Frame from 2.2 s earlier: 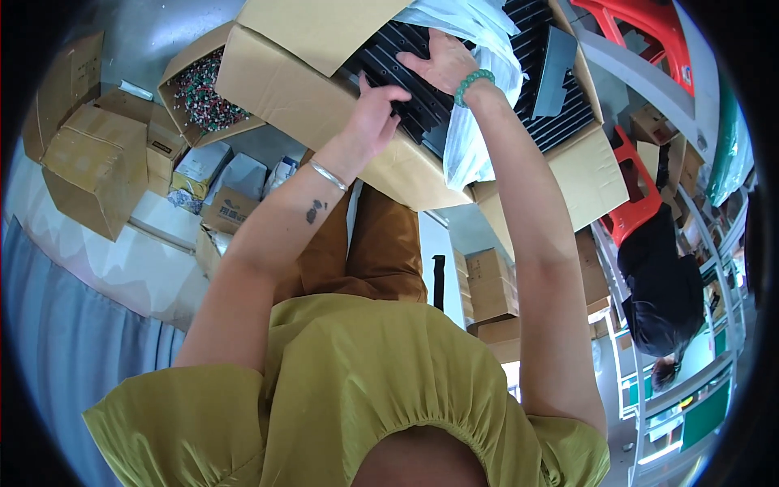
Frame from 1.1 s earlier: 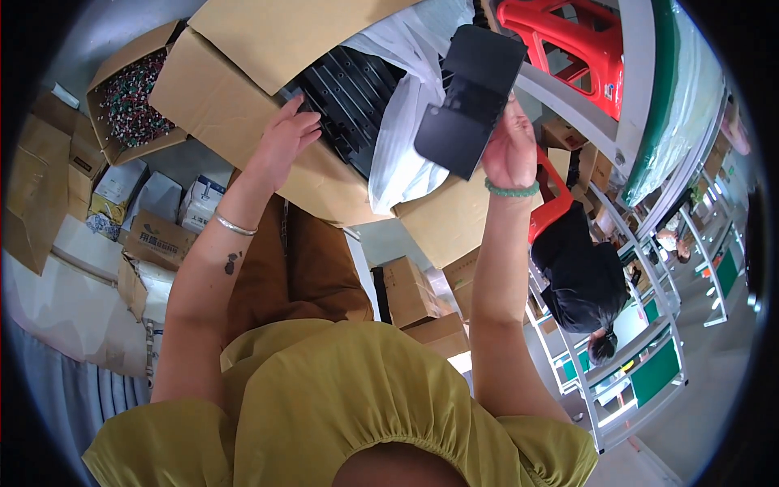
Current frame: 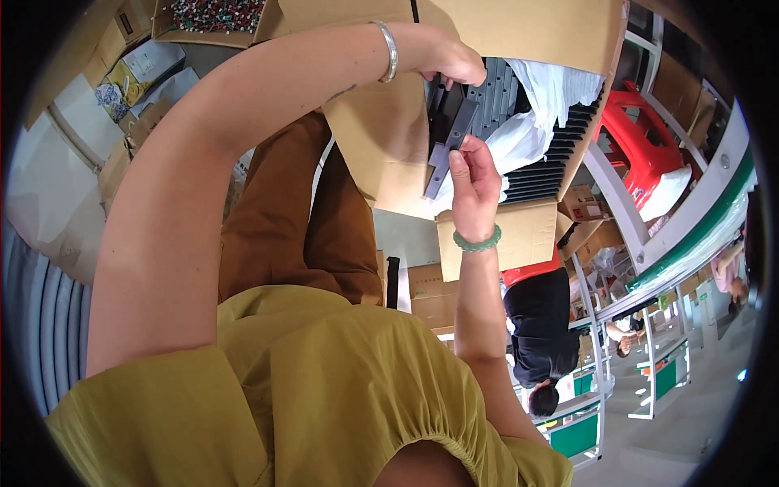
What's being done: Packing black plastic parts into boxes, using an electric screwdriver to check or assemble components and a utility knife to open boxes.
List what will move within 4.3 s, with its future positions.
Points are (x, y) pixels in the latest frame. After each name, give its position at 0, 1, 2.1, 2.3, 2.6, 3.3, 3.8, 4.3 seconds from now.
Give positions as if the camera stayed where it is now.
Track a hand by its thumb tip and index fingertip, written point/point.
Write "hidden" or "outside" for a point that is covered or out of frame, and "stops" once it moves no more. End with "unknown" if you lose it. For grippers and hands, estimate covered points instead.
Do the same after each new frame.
large stack of black plastic panels: (484, 103) (493, 105) (460, 95) (422, 95) (432, 94) (447, 102) (468, 102) (454, 94)
left hand: (476, 79)/(457, 85) (490, 99)/(458, 92) (462, 113)/(444, 88) (425, 91)/(429, 79) (435, 67)/(413, 58) (458, 88)/(402, 64) (471, 117)/(445, 80) (421, 128)/(414, 94)
right hand: (450, 154)/(451, 139) (454, 145)/(459, 135) (474, 102)/(492, 95) (437, 81)/(437, 87) (464, 57)/(465, 66) (469, 67)/(469, 88) (481, 103)/(518, 104) (466, 164)/(533, 141)

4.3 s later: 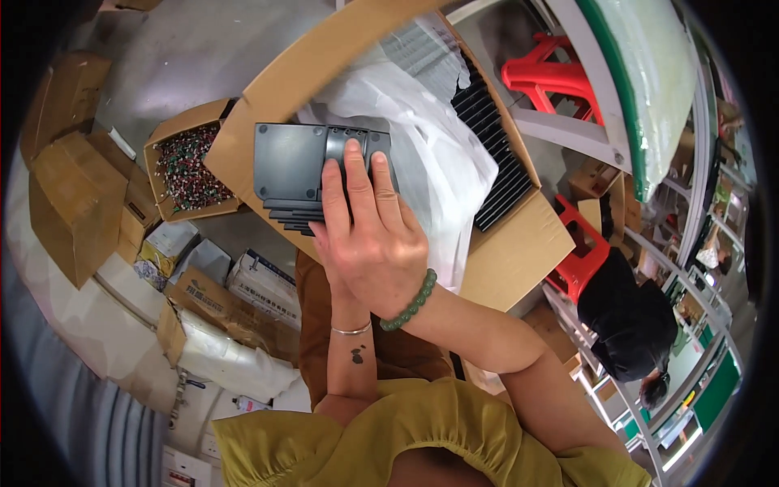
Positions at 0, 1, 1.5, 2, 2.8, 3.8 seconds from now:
large stack of black plastic panels: (319, 173) (667, 428) (687, 278) (695, 147) hidden (669, 33)
left hand: (341, 209)/(329, 188) (558, 421)/(601, 300) (638, 281)/(643, 235) (670, 156)/(653, 118) unknown

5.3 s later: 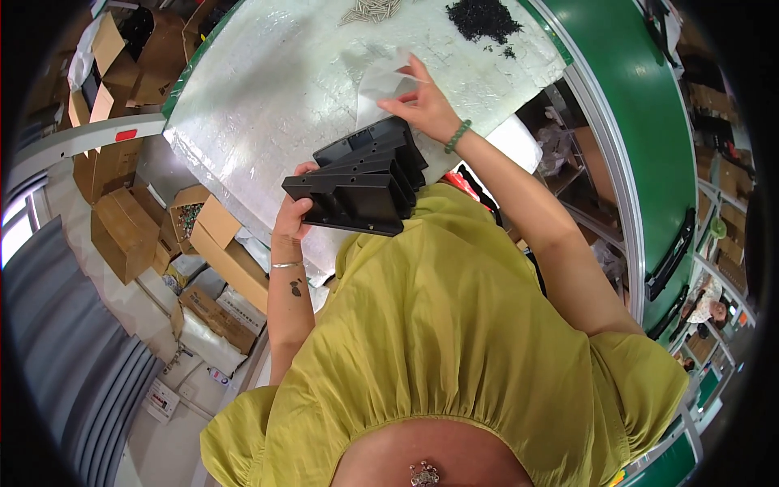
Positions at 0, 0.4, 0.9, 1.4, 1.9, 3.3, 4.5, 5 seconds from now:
large stack of black plastic panels: (359, 180) (358, 178) (362, 187) (362, 202) (363, 205) (334, 111) (321, 75) (256, 66)
small white foam strip: (382, 83) (465, 115) (386, 174) stops
left hand: (310, 201)/(316, 165) (310, 204)/(315, 167) (319, 213)/(314, 157) (329, 235)/(319, 168) (337, 249)/(318, 178) (330, 157)/(269, 112) (321, 134)/(272, 84) (242, 94)/(258, 90)
right hand: (386, 98)/(397, 66) (474, 115)/(482, 124) (386, 124)/(389, 125) (394, 152)/(393, 137) (400, 158)/(392, 147) (418, 125)/(359, 43) (395, 100)/(353, 23) (257, 37)/(275, 27)

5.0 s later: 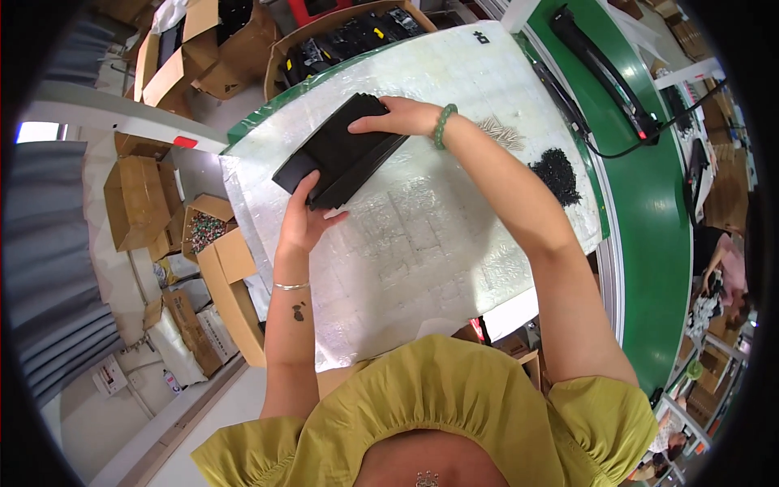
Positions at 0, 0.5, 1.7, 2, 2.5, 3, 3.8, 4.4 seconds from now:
large stack of black plastic panels: (341, 151) (348, 153) (540, 63) (514, 27) (520, 30) (520, 24) (509, 22) (516, 24)
left hand: (317, 174)/(331, 173) (302, 165)/(318, 158) (530, 46)/(512, 55) (511, 13)/(499, 30) (521, 20)/(507, 31) (510, 11)/(496, 27) (515, 9)/(498, 24) (400, 80)/(394, 84)
right hand: (357, 128)/(372, 114) (360, 120)/(356, 111) (571, 46)/(559, 53) (548, 16)/(536, 21) (563, 25)/(554, 29) (526, 42)/(512, 48) (550, 20)/(536, 29) (574, 162)/(588, 148)

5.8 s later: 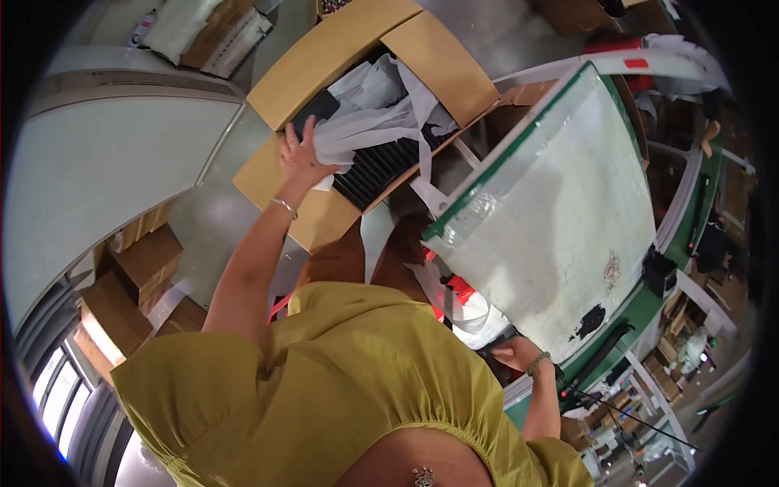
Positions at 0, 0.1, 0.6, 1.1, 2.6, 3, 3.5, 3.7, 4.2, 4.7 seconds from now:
large white foam wrapping sheet: (371, 122) (358, 126) (419, 156) (449, 101) (465, 38) stops
left hand: (339, 161)/(321, 122) (330, 155)/(319, 127) (400, 181)/(410, 172) (380, 132)/(384, 129) (464, 33)/(452, 27) (520, 153)/(512, 146) (485, 130)/(470, 130) (492, 125)/(475, 105) (500, 131)/(492, 119) (466, 98)/(447, 88)
right hand: (501, 356)/(502, 352) (474, 315)/(467, 302) (406, 94)/(407, 72) (527, 47)/(519, 37) (539, 48)/(505, 39) (503, 50)/(488, 43) (458, 65)/(458, 56) (449, 79)/(442, 60) (449, 89)/(434, 76) (453, 87)/(443, 65)

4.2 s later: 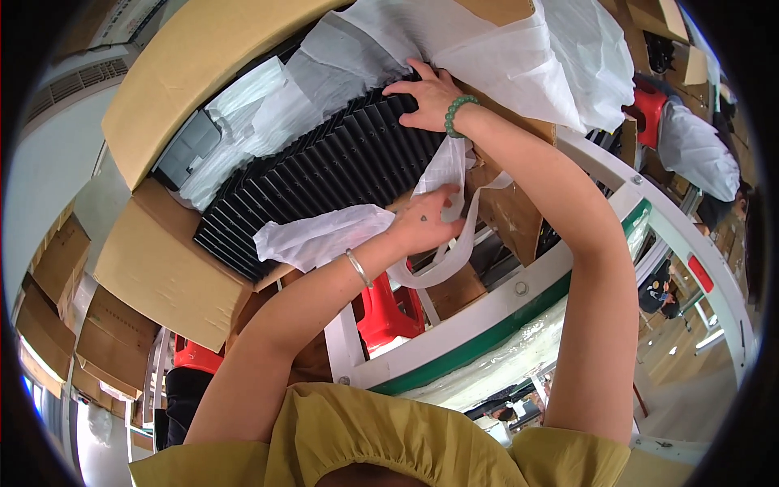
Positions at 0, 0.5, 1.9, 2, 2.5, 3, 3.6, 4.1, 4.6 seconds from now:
large white foam wrapping sheet: (481, 55) (481, 55) (481, 55) (481, 55) (481, 55) (481, 55) (432, 14) stops
small stack of black plastic panels: (408, 110) (407, 97) (417, 102) (413, 99) (423, 95) (447, 119) (447, 130) (480, 155) (337, 224)
left hand: (462, 224)/(456, 190) (428, 163)/(402, 126) (398, 155)/(414, 133) (399, 154)/(411, 134) (402, 154)/(400, 145) (400, 154)/(405, 136) (363, 81)/(381, 59) (444, 185)/(479, 76) (445, 278)/outside
right hand: (405, 121)/(389, 90) (413, 116)/(409, 78) (416, 105)/(432, 93) (414, 106)/(431, 91) (427, 111)/(442, 91) (462, 144)/(472, 124) (458, 153)/(469, 133) (495, 191)/(516, 179) (592, 80)/outside

